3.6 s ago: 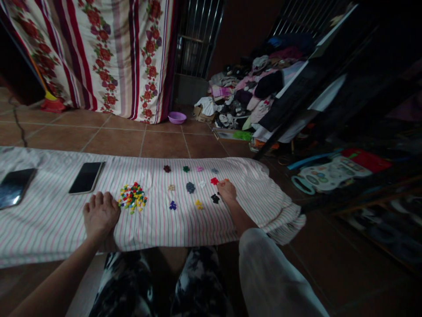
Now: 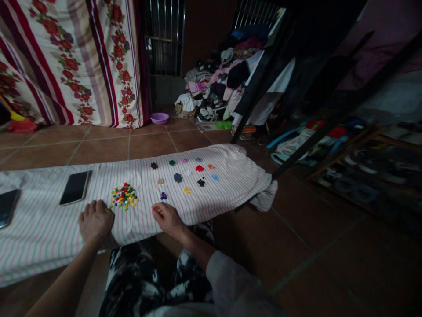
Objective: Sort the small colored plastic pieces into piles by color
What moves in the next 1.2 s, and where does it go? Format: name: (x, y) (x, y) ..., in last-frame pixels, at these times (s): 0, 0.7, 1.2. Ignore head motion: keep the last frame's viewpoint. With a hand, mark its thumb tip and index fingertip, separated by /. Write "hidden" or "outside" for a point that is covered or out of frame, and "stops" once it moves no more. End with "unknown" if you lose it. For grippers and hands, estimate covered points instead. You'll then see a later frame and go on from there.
small red-orange plastic piece: (154, 209) (199, 184) (215, 170)
right hand: (154, 213)/(151, 210) (202, 188)/(199, 185) (218, 172)/(216, 170)

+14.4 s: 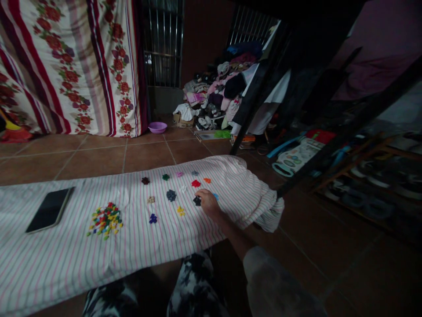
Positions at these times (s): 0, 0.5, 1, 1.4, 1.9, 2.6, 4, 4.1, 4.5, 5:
small yellow plastic piece: hidden hidden hidden hidden hidden (119, 223) (179, 210) (179, 211) stops
right hand: (203, 199)/(193, 196) (204, 200)/(193, 195) (202, 197)/(194, 192) (176, 203)/(170, 201) (132, 224)/(125, 225) (121, 225)/(120, 224) (180, 214)/(177, 210) (178, 213)/(175, 209) (176, 213)/(174, 211) (174, 215)/(173, 210)

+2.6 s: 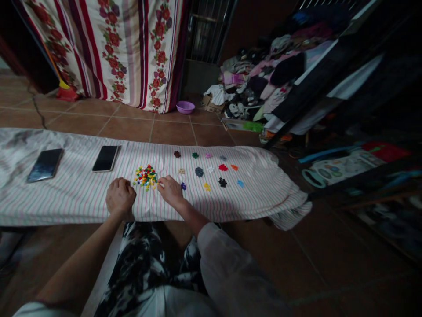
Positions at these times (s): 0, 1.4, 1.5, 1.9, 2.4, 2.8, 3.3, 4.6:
small yellow plastic piece: (158, 183) (207, 187) (207, 187) (205, 188) (204, 188) (204, 188) (204, 189) hidden
right hand: (159, 185)/(158, 184) (208, 189)/(205, 185) (207, 189)/(204, 185) (204, 188)/(202, 186) (202, 189)/(201, 185) (202, 190)/(200, 186) (202, 190)/(200, 186) (177, 192)/(171, 189)

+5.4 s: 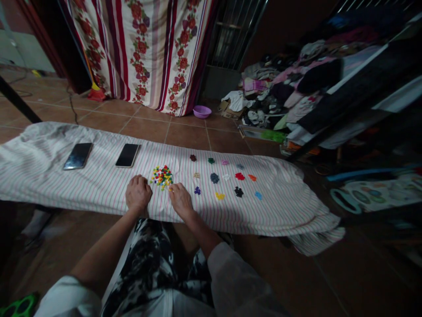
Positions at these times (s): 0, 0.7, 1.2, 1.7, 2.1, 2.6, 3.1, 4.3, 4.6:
small yellow plastic piece: (169, 187) (190, 198) (225, 198) (224, 197) (221, 197) (220, 196) (219, 195) hidden hidden
right hand: (171, 191)/(168, 191) (195, 203)/(189, 199) (227, 203)/(224, 196) (227, 202)/(224, 196) (222, 201)/(221, 194) (219, 197)/(218, 192) (217, 195)/(216, 192) (172, 189)/(166, 186) (168, 186)/(166, 184)

